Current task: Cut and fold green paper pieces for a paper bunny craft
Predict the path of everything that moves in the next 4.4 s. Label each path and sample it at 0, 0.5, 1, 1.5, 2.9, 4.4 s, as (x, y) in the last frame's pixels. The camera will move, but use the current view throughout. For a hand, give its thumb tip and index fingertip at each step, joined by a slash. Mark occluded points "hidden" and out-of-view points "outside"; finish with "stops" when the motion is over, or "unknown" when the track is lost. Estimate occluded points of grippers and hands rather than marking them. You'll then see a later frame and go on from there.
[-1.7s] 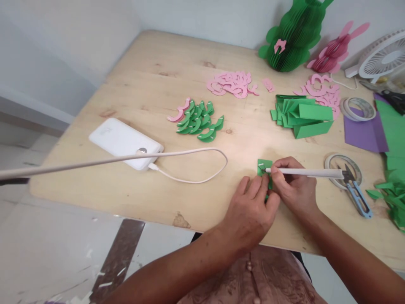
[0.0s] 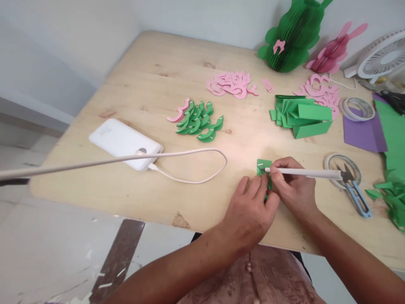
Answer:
white pen-shaped craft knife: (304, 172) (305, 172) (302, 172) (302, 172) (300, 199) (307, 179)
right hand: (273, 169)/(272, 172) (273, 168)/(273, 173) (270, 167)/(270, 170) (270, 167)/(271, 171) (274, 180)/(268, 168) (275, 171)/(275, 174)

